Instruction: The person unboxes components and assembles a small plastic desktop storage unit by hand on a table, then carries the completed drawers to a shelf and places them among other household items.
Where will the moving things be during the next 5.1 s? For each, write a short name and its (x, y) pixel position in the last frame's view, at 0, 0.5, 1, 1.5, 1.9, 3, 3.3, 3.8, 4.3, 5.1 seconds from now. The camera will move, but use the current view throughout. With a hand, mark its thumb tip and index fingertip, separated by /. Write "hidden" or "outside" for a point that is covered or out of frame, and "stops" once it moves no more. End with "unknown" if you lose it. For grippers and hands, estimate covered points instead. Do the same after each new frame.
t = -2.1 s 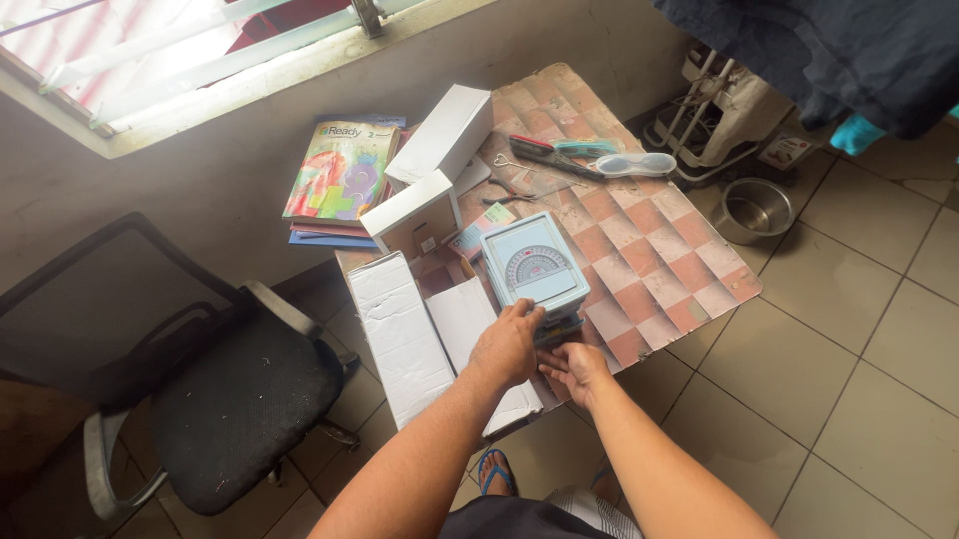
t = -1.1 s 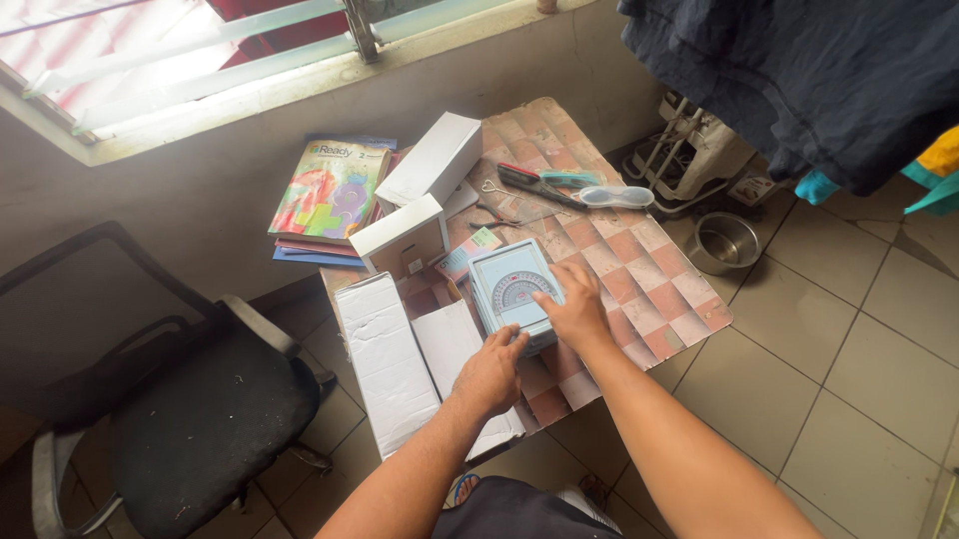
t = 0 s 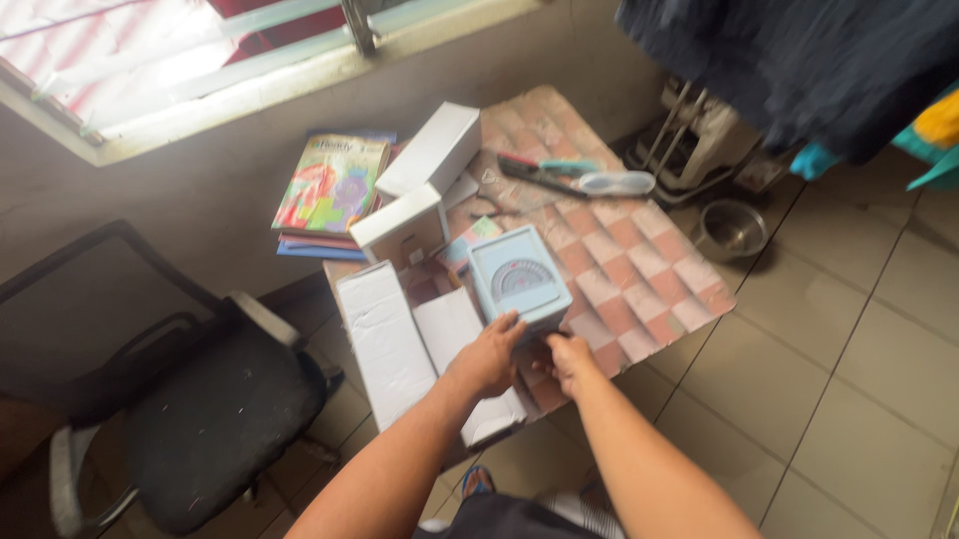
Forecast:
clear semicircular protractor: (523, 279) (523, 279) (527, 285) (527, 292) (527, 292) (530, 279) (530, 279) (530, 279) (530, 285) (600, 327)
left hand: (506, 366)/(520, 322) (520, 321)/(492, 308) (519, 340)/(505, 305) (516, 349)/(500, 307) (513, 346)/(497, 300) (500, 331)/(519, 287) (500, 334)/(520, 287) (499, 331)/(521, 283) (497, 343)/(522, 294) (504, 337)/(521, 293)
right hand: (546, 333)/(540, 333) (565, 293)/(584, 278) (534, 299)/(543, 262) (533, 307)/(554, 278) (536, 306)/(561, 281) (536, 325)/(531, 320) (542, 320)/(534, 320) (575, 371)/(569, 378) (556, 288)/(576, 281) (630, 334)/(625, 340)

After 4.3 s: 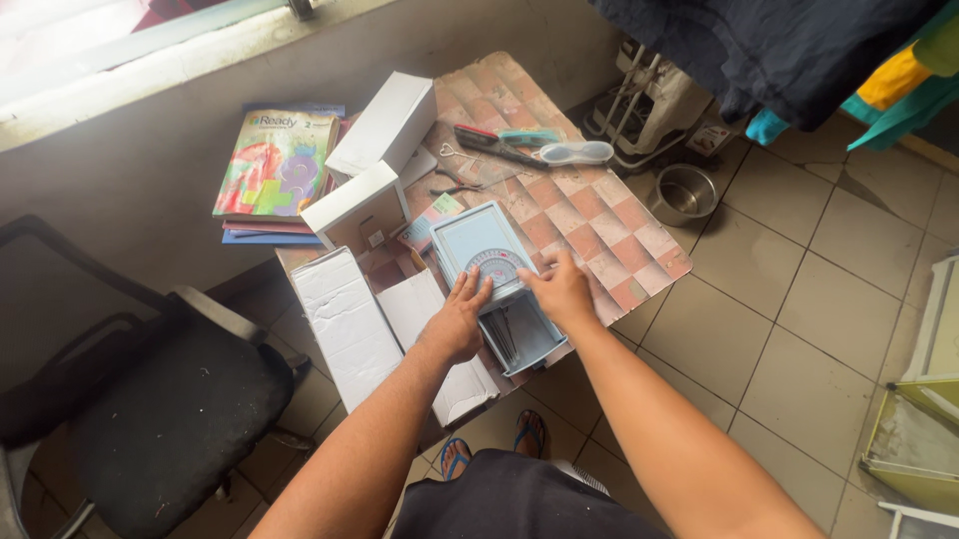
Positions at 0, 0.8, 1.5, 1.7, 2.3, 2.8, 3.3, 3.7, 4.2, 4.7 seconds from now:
small light blue plastic drawer unit: (482, 260) (482, 260) (482, 260) (482, 260) (482, 260) (482, 260) (483, 249) (487, 253) (514, 224) (509, 207)
clear semicircular protractor: (498, 269) (569, 312) (513, 328) (513, 328) hidden hidden hidden hidden hidden hidden
left hand: (464, 329)/(490, 278) (472, 323)/(489, 277) (467, 328)/(484, 281) (469, 327)/(486, 280) (465, 318)/(485, 275) (464, 312)/(483, 270) (474, 262)/(440, 250) (488, 267)/(460, 251) (469, 239)/(466, 234) (458, 231)/(474, 224)
right hand: (525, 272)/(546, 263) (599, 317)/(594, 323) (549, 325)/(553, 336) (562, 352)/(562, 367) (527, 326)/(518, 322) (515, 300)/(505, 296) (534, 239)/(530, 243) (520, 242)/(505, 263) (543, 220)/(531, 225) (552, 189)/(535, 210)

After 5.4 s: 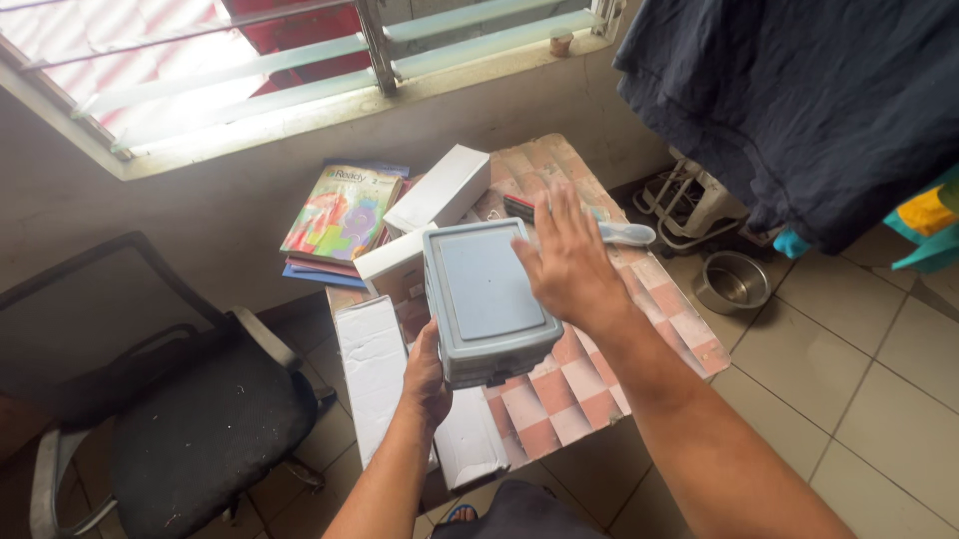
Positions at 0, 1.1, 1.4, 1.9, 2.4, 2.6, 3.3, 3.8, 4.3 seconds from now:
small light blue plastic drawer unit: (491, 299) (493, 292) (487, 302) (496, 298) (485, 297) (485, 303) (504, 299) (506, 296) (520, 296)
left hand: (434, 318)/(457, 314) (424, 305)/(451, 302) (425, 313)/(452, 305) (424, 315)/(449, 307) (420, 315)/(445, 307) (414, 317)/(442, 312) (425, 310)/(456, 311) (468, 289)/(468, 225) (435, 233)/(399, 173)
right hand: (500, 252)/(520, 202) (500, 258)/(533, 205) (455, 286)/(467, 232) (420, 306)/(431, 250) (439, 304)/(447, 250) (507, 280)/(538, 230) (530, 335)/(512, 327) (539, 330)/(524, 318) (557, 333)/(535, 320)

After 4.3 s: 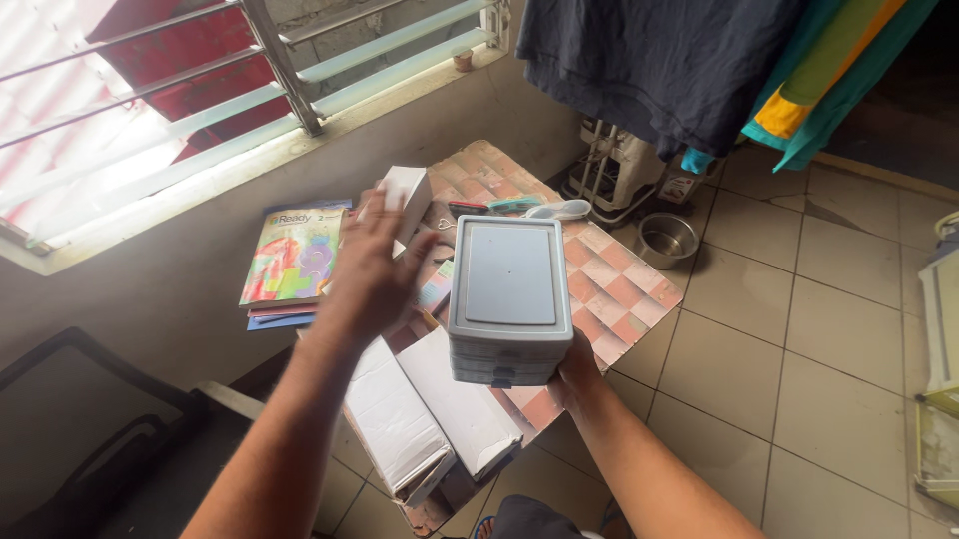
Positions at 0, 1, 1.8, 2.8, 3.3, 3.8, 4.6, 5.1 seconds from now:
small light blue plastic drawer unit: (509, 296) (517, 306) (529, 302) (532, 310) (547, 315) (581, 311) (854, 425) outside
left hand: (433, 229)/(392, 184) (470, 269)/(457, 229) (476, 311)/(502, 313) (479, 314)/(501, 315) (484, 308)/(513, 315) (522, 301)/(549, 308) (779, 384)/(791, 398) outside
right hand: (550, 318)/(528, 313) (571, 317)/(541, 322) (566, 326)/(546, 319) (578, 303)/(562, 276) (596, 310)/(580, 282) (634, 310)/(617, 283) outside/(948, 447) outside

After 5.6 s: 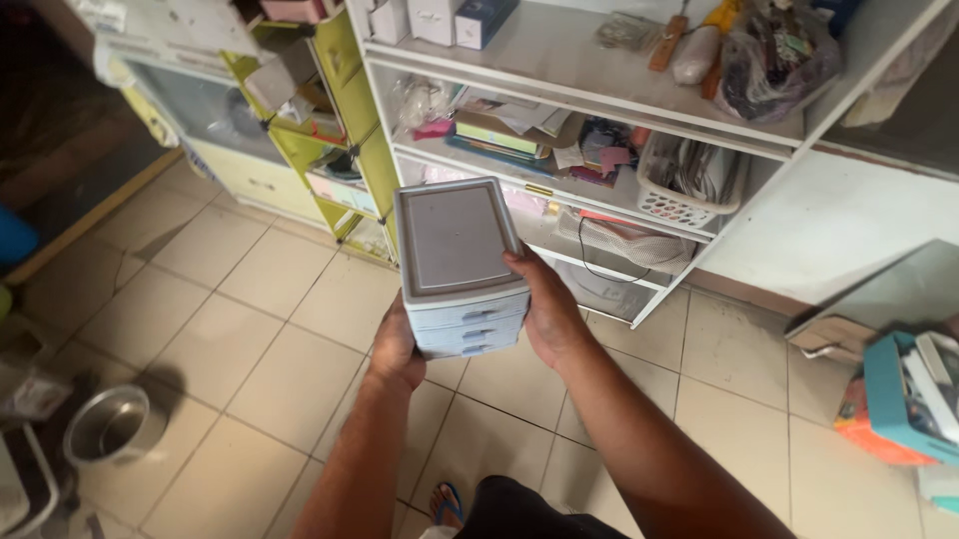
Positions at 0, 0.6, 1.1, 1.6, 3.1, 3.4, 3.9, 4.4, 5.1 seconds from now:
small light blue plastic drawer unit: (462, 265) (546, 211) (597, 160) (616, 109) (635, 27) (642, 22) (636, 23) (617, 20) (607, 15)
left hand: (414, 285)/(435, 273) (502, 220)/(518, 222) (551, 165)/(566, 172) (571, 113)/(584, 120) (601, 11)/(619, 20) (608, 7)/(627, 15) (605, 10)/(621, 18) (585, 10)/(595, 17) (572, 11)/(583, 16)
right hand: (513, 255)/(494, 239) (592, 206)/(591, 197) (640, 153)/(628, 147) (650, 97)/(652, 111) (639, 28)/(669, 5) (649, 16)/outside (644, 15)/outside (629, 17)/outside (621, 20)/outside

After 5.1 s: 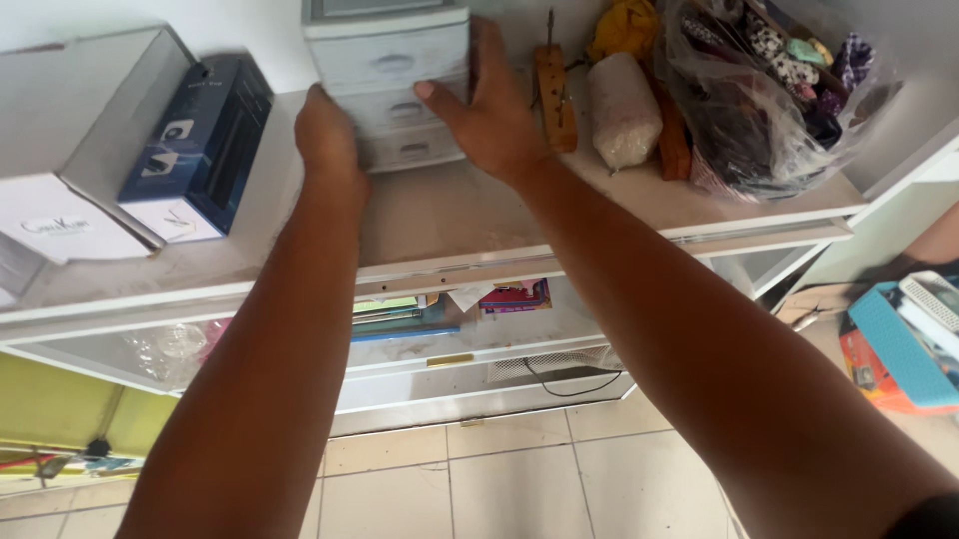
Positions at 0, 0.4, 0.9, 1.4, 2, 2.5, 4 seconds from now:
small light blue plastic drawer unit: (390, 78) (366, 100) (347, 169) (333, 237) (409, 176) (406, 178) (452, 198)
left hand: (319, 88)/(349, 85) (293, 133)/(326, 123) (265, 216)/(303, 195) (255, 268)/(282, 241) (333, 142)/(352, 135) (319, 150)/(336, 155) (453, 220)/(399, 198)
right hand: (423, 86)/(458, 17) (409, 140)/(443, 61) (406, 219)/(445, 128) (399, 286)/(432, 190) unknown

